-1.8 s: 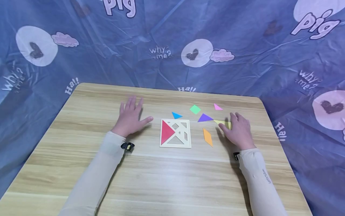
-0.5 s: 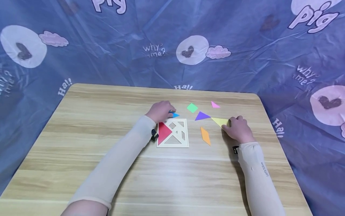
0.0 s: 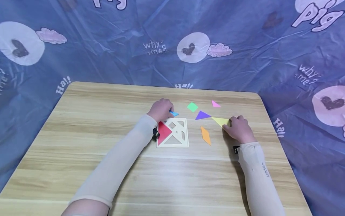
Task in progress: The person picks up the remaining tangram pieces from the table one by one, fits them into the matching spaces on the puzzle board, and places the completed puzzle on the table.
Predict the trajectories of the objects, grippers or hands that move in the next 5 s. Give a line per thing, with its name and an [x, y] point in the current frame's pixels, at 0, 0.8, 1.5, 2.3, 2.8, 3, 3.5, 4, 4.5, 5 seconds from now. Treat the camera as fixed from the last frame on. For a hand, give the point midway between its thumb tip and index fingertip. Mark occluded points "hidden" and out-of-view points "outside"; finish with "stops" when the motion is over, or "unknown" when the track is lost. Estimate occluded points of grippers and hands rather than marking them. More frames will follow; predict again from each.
blue triangle piece: [174, 114] [169, 115] [165, 121] [168, 124] [167, 125] [167, 127] [168, 125] [169, 124] [170, 127] [167, 126]
left hand: [176, 116] [173, 113] [168, 117] [169, 128] [167, 128] [167, 128] [170, 126] [170, 123] [172, 130] [170, 129]

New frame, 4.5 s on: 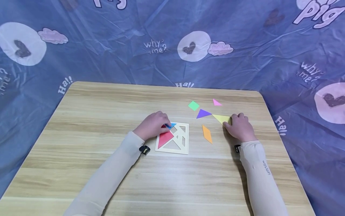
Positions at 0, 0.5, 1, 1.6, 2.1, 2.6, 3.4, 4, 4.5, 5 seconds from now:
blue triangle piece: [171, 125] [168, 123] [165, 117] stops
yellow triangle piece: [223, 119] [223, 119] [223, 119] [223, 119] [223, 119] [224, 120] [226, 120] [227, 122] [226, 118] [193, 121]
square wooden puzzle board: [172, 137] [171, 136] [171, 136] [172, 135] [173, 130] [175, 129] stops
left hand: [173, 129] [171, 128] [168, 131] [164, 134] [164, 130] [166, 129] unknown
right hand: [234, 121] [233, 121] [233, 124] [230, 122] [231, 121] [232, 122] [235, 120] [236, 119] [234, 115] [198, 119]

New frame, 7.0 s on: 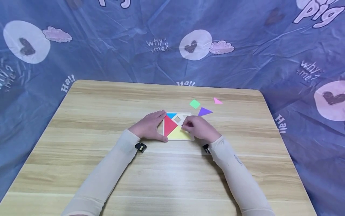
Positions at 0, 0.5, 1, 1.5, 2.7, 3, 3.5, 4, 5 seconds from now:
orange parallelogram piece: [209, 132] [209, 132] [209, 132] [209, 132] [208, 131] [209, 130] [208, 128] [208, 126] [205, 118]
right hand: [187, 128] [207, 118] [212, 124] [213, 127] [211, 130] [211, 128] [210, 127] [211, 122] [211, 115]

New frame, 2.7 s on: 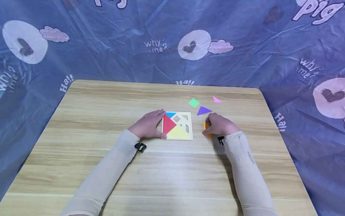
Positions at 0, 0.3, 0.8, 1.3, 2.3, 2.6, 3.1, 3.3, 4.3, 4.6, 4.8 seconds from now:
orange parallelogram piece: [208, 130] [208, 129] [207, 127] [207, 125] [204, 116] [204, 116] [197, 114] [196, 116] [190, 122] [188, 125] [188, 126]
right hand: [210, 129] [210, 127] [209, 126] [211, 121] [210, 114] [209, 113] [203, 112] [202, 113] [195, 120] [193, 123] [192, 125]

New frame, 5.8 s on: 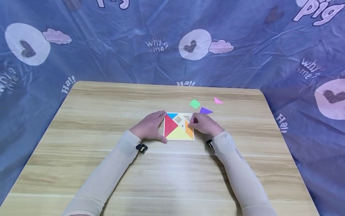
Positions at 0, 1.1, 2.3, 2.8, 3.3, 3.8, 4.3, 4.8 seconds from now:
green square piece: [195, 104] [195, 104] [195, 107] [197, 109] [199, 113] [195, 111] [188, 113] [183, 115]
right hand: [194, 126] [208, 113] [202, 113] [204, 112] [207, 112] [203, 111] [196, 114] [190, 115]

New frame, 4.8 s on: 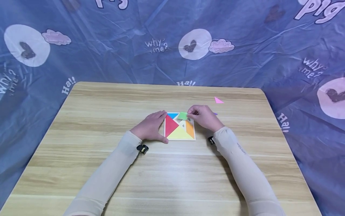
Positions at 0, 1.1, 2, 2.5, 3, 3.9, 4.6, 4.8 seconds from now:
right hand: [191, 116] [188, 120] [186, 123] [185, 123] [190, 119] [199, 133] [219, 111] [221, 109]

